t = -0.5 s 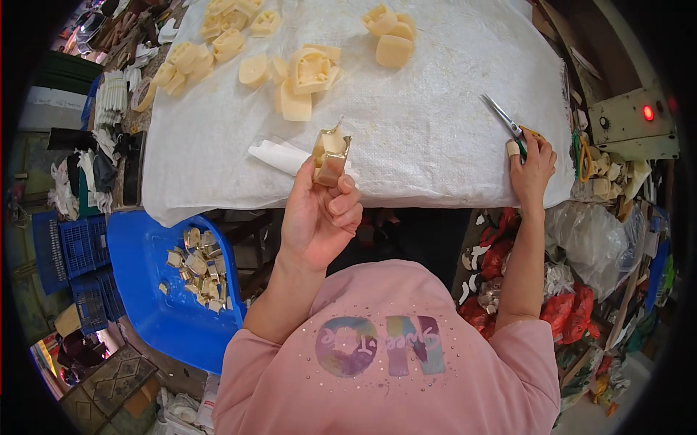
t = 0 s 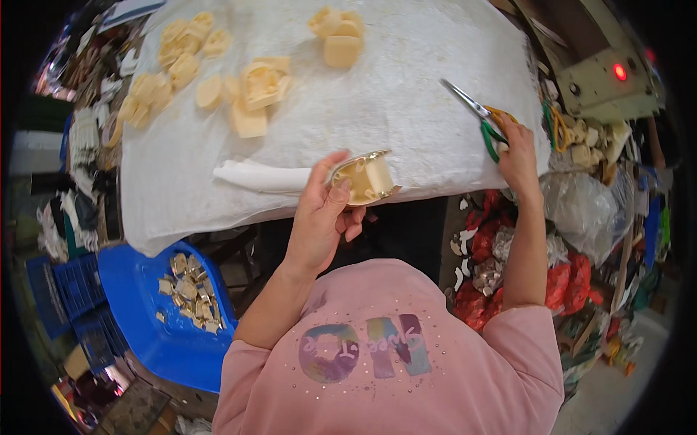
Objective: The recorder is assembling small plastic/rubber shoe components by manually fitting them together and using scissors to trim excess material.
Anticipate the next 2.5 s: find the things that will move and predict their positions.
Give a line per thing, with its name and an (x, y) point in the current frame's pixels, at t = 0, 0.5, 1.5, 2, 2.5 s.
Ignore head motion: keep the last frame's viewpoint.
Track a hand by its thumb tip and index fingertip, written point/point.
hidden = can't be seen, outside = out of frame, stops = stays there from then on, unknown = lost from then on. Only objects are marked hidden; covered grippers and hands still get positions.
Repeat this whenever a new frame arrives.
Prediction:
cream plastic shoe heel piece with gold shell: (363, 179) (393, 171) (383, 171) (385, 172) (377, 173)
scissors with green and orange handles: (487, 116) (459, 218) (426, 233) (513, 187) (465, 148)
left hand: (344, 175)/(358, 160) (379, 177)/(386, 142) (370, 190)/(384, 151) stops
right hand: (506, 144)/(502, 114) (445, 234)/(451, 201) (418, 249)/(418, 236) (525, 206)/(506, 165) (453, 142)/(451, 120)

